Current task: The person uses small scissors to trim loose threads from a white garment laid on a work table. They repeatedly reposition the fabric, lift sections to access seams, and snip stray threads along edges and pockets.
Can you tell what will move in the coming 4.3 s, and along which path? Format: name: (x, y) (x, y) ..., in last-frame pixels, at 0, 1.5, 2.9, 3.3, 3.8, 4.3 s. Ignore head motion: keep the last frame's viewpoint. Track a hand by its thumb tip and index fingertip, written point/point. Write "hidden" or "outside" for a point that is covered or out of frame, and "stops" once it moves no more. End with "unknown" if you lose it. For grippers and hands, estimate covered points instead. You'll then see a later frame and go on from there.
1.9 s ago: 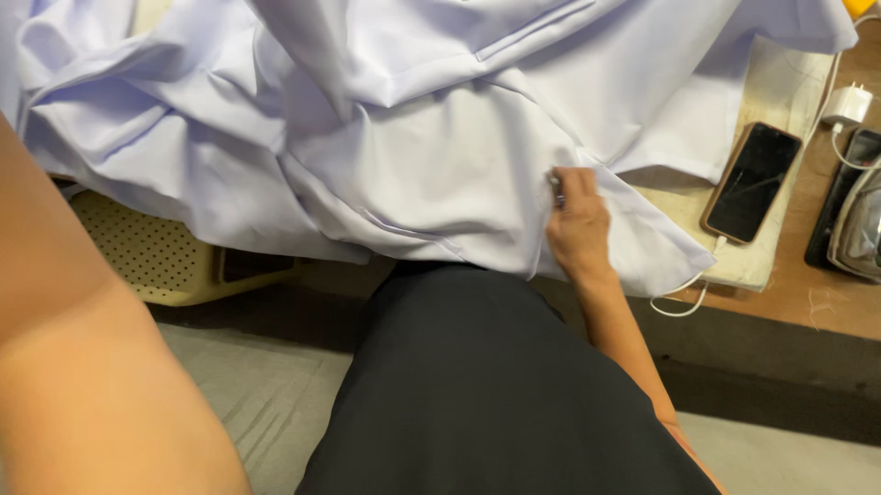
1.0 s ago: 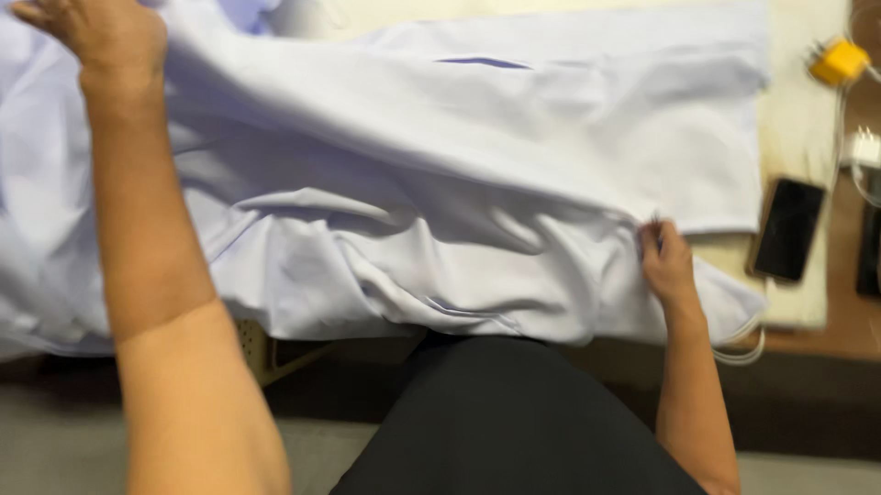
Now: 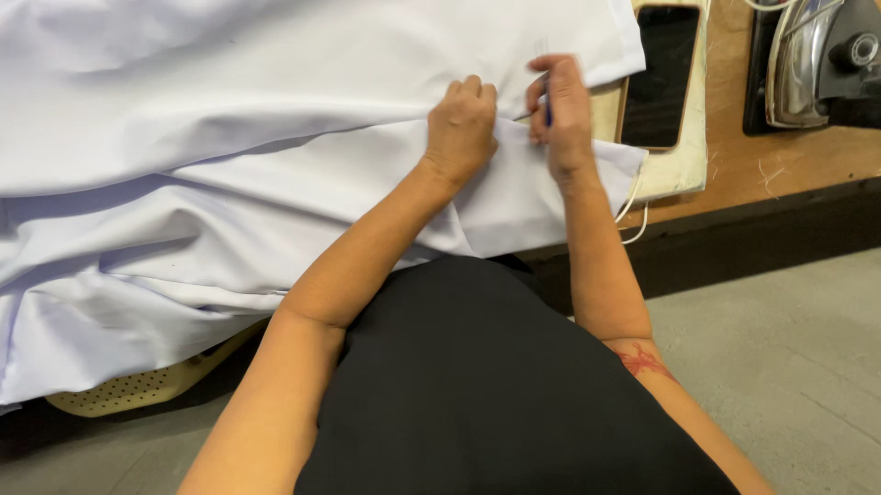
white garment with pockets: (262, 151) (273, 152) (275, 154) (277, 154) (278, 153) (314, 93)
small blue-handled thread scissors: (546, 91) (504, 121) (500, 135) (526, 134) (510, 139) (522, 143)
left hand: (479, 125)/(486, 109) (477, 93)/(469, 101) (463, 110)/(462, 116) (467, 122)/(466, 113) (461, 111)/(457, 113) (482, 119)/(473, 121)
right hand: (564, 67)/(534, 73) (488, 116)/(509, 127) (482, 130)/(505, 139) (511, 123)/(521, 136) (493, 136)/(511, 145) (505, 134)/(519, 140)

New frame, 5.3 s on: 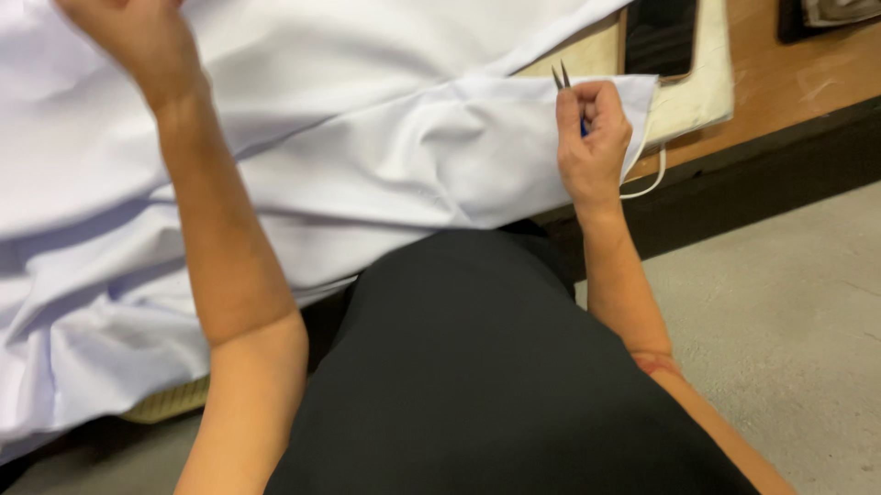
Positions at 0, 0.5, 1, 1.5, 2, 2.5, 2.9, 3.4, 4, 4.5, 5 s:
white garment with pockets: (289, 165) (274, 135) (270, 149) (246, 135) (274, 52) (289, 106) (258, 114) outside outside outside outside
small blue-handled thread scissors: (571, 99) (564, 106) outside (530, 77) outside outside outside outside outside outside outside
right hand: (550, 94)/(563, 100) (569, 101)/(574, 88) outside (537, 90)/(531, 47) outside outside outside outside outside outside outside

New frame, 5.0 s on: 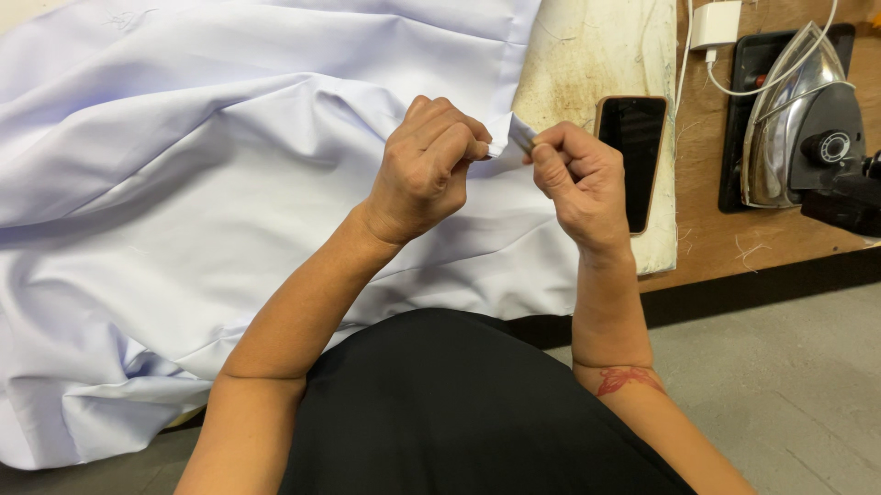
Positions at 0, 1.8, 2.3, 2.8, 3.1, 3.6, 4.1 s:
white garment with pockets: (241, 193) (222, 305) (245, 266) (221, 239) (229, 219) (229, 220) (182, 285)
small blue-handled thread scissors: (526, 143) (325, 72) (322, 25) outside (265, 175) (307, 203) (280, 311)
left hand: (470, 141)/(474, 158) outside (48, 359)/(9, 379) outside (65, 220)/outside outside (175, 413)/(159, 410)
right hand: (528, 160)/(527, 162) (313, 75)/(323, 83) unknown

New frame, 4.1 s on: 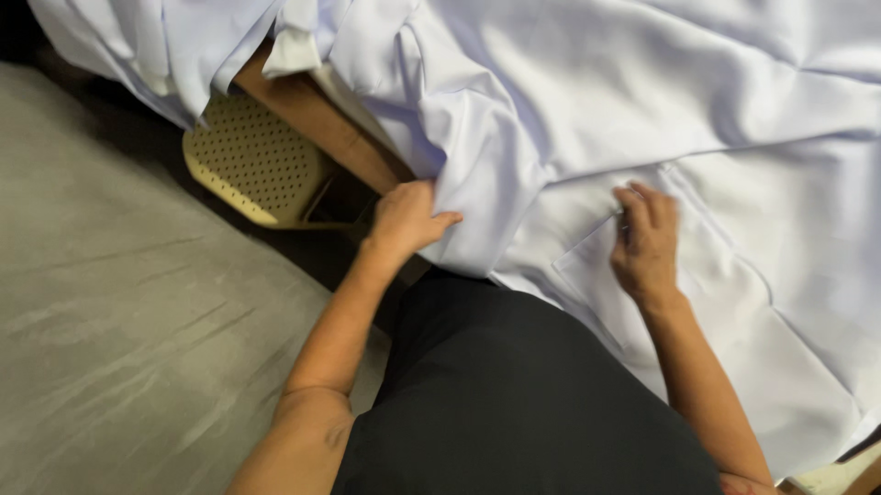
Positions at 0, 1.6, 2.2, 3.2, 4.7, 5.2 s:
white garment with pockets: (606, 138) (607, 190) (634, 215) (626, 206) (623, 205) (628, 210)
small blue-handled thread scissors: (621, 220) (692, 205) (672, 188) (664, 180) (668, 176) (667, 170)
left hand: (464, 213)/(438, 197) (631, 138)/(641, 123) (647, 154)/(652, 158) (638, 152)/(649, 157) (632, 146)/(644, 151) (647, 152)/(660, 152)
right hand: (626, 218)/(620, 197) (678, 194)/(689, 198) (663, 181)/(674, 195) (657, 177)/(668, 189) (657, 173)/(668, 184) (665, 168)/(675, 179)

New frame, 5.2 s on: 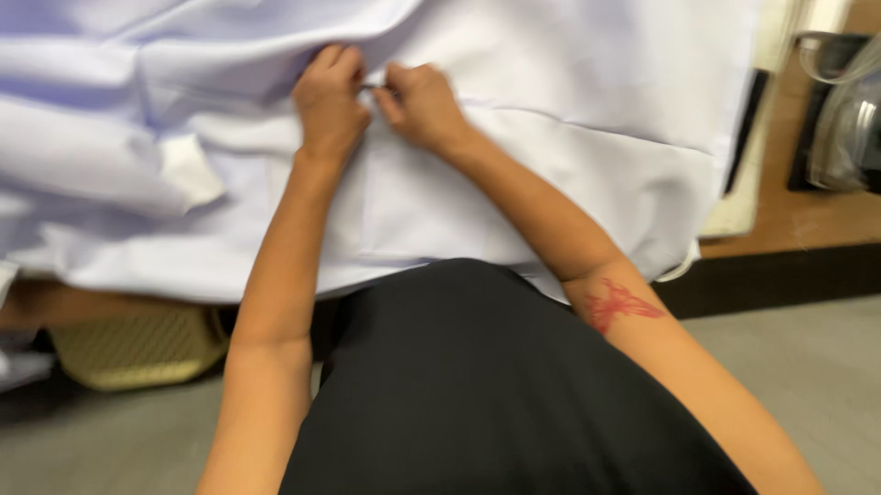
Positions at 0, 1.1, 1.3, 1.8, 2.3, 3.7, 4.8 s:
white garment with pockets: (385, 144) (453, 79) (392, 105) (446, 66) (397, 135) (376, 147) (394, 156)
small blue-handled thread scissors: (380, 88) (582, 194) (620, 214) outside (698, 206) (611, 229) (600, 256)
left hand: (354, 85)/(357, 80) (438, 210)/(414, 138) (406, 256)/(388, 173) (195, 154)/(213, 163) (365, 195)/(394, 179) (577, 190)/(579, 194) (591, 191)/(589, 194)
right hand: (376, 89)/(394, 90) (611, 197)/(605, 142) (649, 217)/(637, 182) outside (687, 183)/(683, 175) (602, 219)/(612, 223) (589, 247)/(598, 252)

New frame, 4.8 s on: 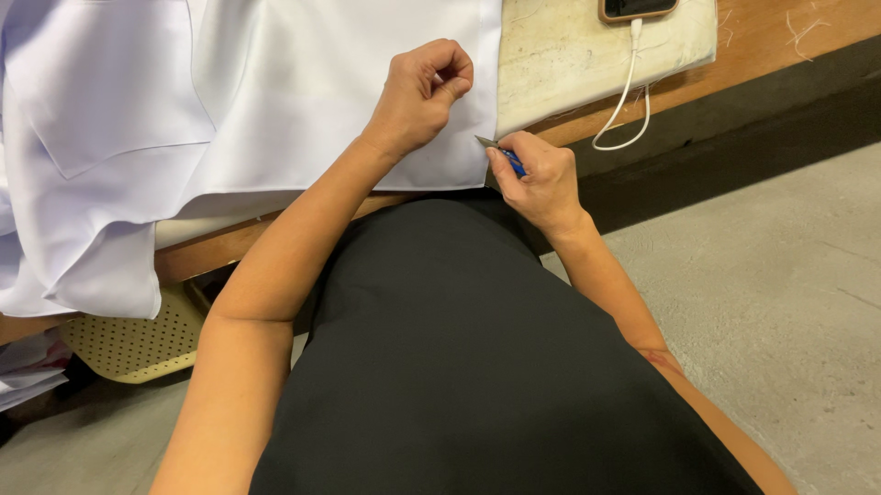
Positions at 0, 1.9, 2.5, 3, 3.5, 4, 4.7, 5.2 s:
white garment with pockets: (220, 103) (245, 91) (164, 164) (181, 159) (176, 164) (192, 158) (228, 148) (187, 165)
small blue-handled thread scissors: (505, 155) outside outside (370, 29) (325, 52) (329, 131) (370, 90) (369, 92)
left hand: (468, 83)/(463, 87) (421, 146)/(436, 132) (310, 180)/(302, 98) (315, 154)/(305, 102) (343, 139)/(325, 128) (300, 109)/(296, 119) (168, 132)/(184, 137) (265, 124)/(261, 129)
right hand: (490, 149)/(502, 152) outside outside (338, 45)/(353, 73) (289, 73)/(317, 90) (319, 140)/(339, 129) (356, 94)/(371, 95) (348, 102)/(354, 85)

